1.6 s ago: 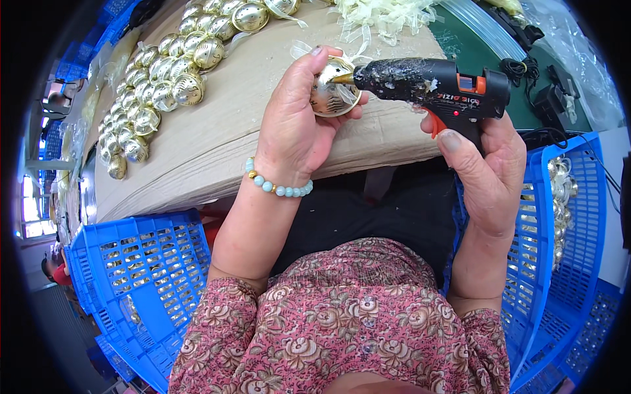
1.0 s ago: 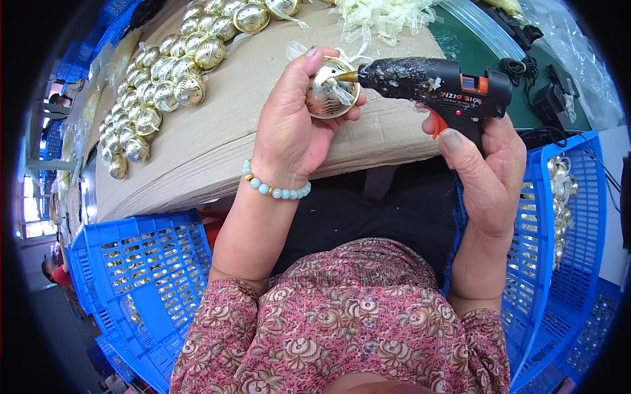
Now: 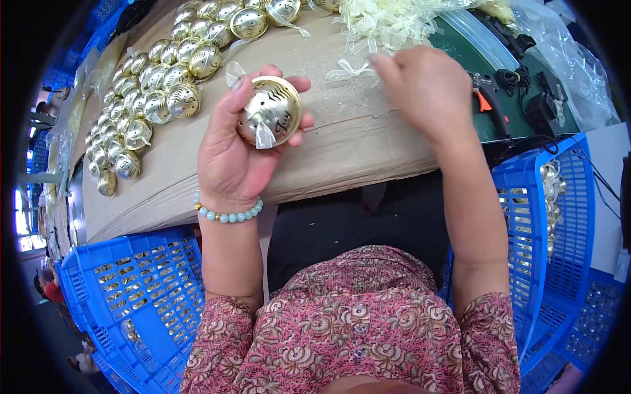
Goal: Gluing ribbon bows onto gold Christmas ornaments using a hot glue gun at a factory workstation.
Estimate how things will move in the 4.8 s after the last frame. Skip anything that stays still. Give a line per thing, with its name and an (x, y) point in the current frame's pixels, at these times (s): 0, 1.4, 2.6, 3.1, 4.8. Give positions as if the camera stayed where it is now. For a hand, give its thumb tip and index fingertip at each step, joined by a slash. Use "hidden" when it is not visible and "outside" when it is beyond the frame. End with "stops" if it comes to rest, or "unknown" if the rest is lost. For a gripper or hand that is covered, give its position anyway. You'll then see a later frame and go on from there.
gold ball ornament: (268, 111) (350, 109) (338, 120) stops
sheer cream ribbon bow: (351, 71) (354, 121) (348, 109) (351, 108) (363, 114)
left hand: (232, 80)/(275, 71) (326, 69)/(357, 77) (310, 92)/(342, 87) (330, 99)/(343, 85) (345, 108)/(350, 94)
right hand: (384, 62)/(399, 67) (375, 117)/(366, 99) (358, 110)/(359, 105) (360, 114)/(362, 108) (391, 148)/(387, 127)

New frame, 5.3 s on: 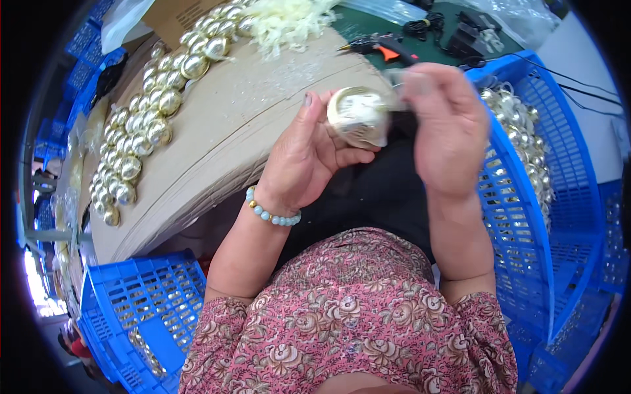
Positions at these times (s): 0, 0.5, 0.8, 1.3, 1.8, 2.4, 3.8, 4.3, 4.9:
black hot glue gun: (383, 46) (383, 46) (383, 46) (383, 46) (383, 46) (383, 46) (396, 56) (373, 65) (353, 80)
long translucent glue stick: hidden hidden hidden hidden hidden outside (452, 42) (429, 49) (410, 52)
left hand: (311, 93)/(352, 98) (285, 33)/(298, 54) (340, 31)/(333, 46) (330, 35)/(329, 42) (349, 19)/(344, 26) outside/(373, 1) (397, 55)/(392, 48) (375, 58)/(372, 54) (366, 61)/(361, 69)
right hand: (416, 82)/(407, 74) (577, 117)/(577, 120) (422, 5)/(419, 5) (391, 6)/(388, 5) (386, 18)/(388, 15) outside (485, 40)/(488, 48) (447, 52)/(452, 52) (421, 52)/(421, 47)

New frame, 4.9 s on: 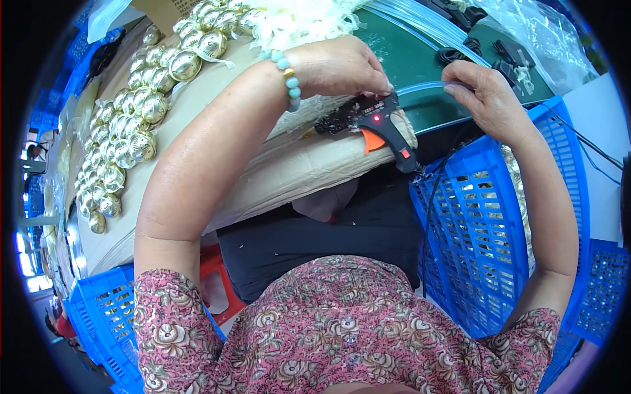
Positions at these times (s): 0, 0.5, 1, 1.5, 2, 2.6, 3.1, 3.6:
long translucent glue stick: (439, 85) (443, 86) (450, 98) (451, 99) (453, 87) (454, 77) stops
gold ball ornament: (184, 65) (184, 65) (184, 65) (184, 65) (184, 65) (190, 54) (215, 126) (242, 118)
left hand: (388, 91)/(379, 97) (393, 97)/(375, 98) (349, 28)/(343, 47) (299, 110)/(297, 112) (269, 61)/(261, 67) (182, 50)/(187, 46) (193, 113)/(233, 91) (210, 77)/(258, 79)
right hand: (453, 89)/(453, 83) (453, 88)/(453, 84) (444, 91)/(446, 95) (445, 105)/(450, 102) (453, 95)/(454, 87) (435, 97)/(430, 78) (228, 146)/(215, 89) (255, 107)/(249, 88)

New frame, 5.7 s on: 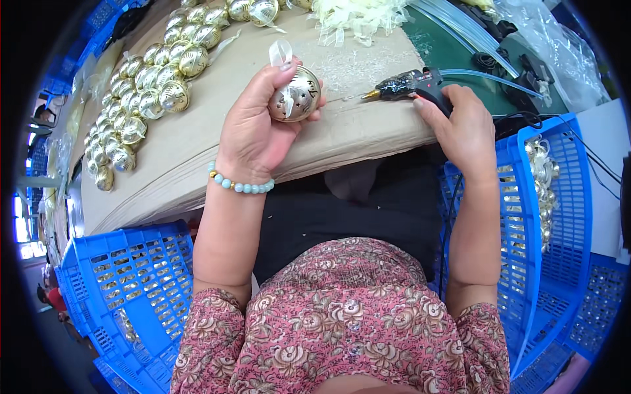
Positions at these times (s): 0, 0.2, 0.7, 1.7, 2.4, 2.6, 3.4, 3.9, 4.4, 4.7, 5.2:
black hot glue gun: (416, 87) (427, 80) (385, 82) (411, 62) stops
long translucent glue stick: (493, 78) (509, 75) (503, 111) (517, 70) (494, 74) stops
gold ball ornament: (293, 95) (290, 89) (295, 82) (293, 84) (295, 87) (283, 85) (256, 88) (251, 112) (299, 108) (304, 103) (303, 104)
sheer cream ribbon bow: hidden hidden hidden hidden hidden hidden hidden (319, 60) (335, 84) (335, 130) (315, 102)
left hand: (285, 68)/(301, 67) (273, 63)/(288, 61) (270, 52)/(294, 55) (274, 53)/(291, 59) (277, 58)/(289, 62) (264, 57)/(282, 64) (230, 64)/(252, 60) (217, 77)/(259, 68) (277, 76)/(307, 72) (279, 68)/(309, 70) (289, 78)/(313, 68)
right hand: (427, 98)/(448, 96) (434, 102)/(442, 98) (383, 100)/(370, 81) (412, 71)/(434, 79) (311, 103)/(301, 90) (305, 122)/(289, 107) (355, 26)/(367, 25) (346, 70)/(340, 60) (352, 103)/(349, 85) (361, 117)/(359, 123) (325, 86)/(328, 83)

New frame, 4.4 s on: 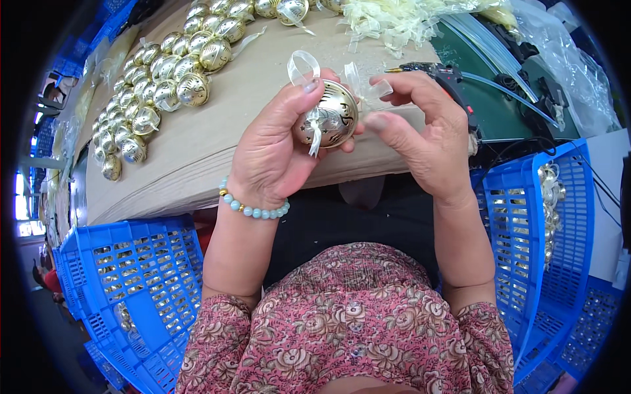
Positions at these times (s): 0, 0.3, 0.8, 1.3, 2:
sheer cream ribbon bow: (363, 94) (366, 144) (344, 111) (326, 105) (339, 109)
left hand: (307, 79)/(336, 78) (309, 72)/(338, 77) (321, 84)/(342, 74) (304, 88)/(330, 74) (317, 91)/(329, 71)
right hand: (379, 115)/(378, 96) (393, 134)/(389, 139) (355, 95)/(358, 92) (339, 93)/(346, 88) (372, 91)/(362, 83)

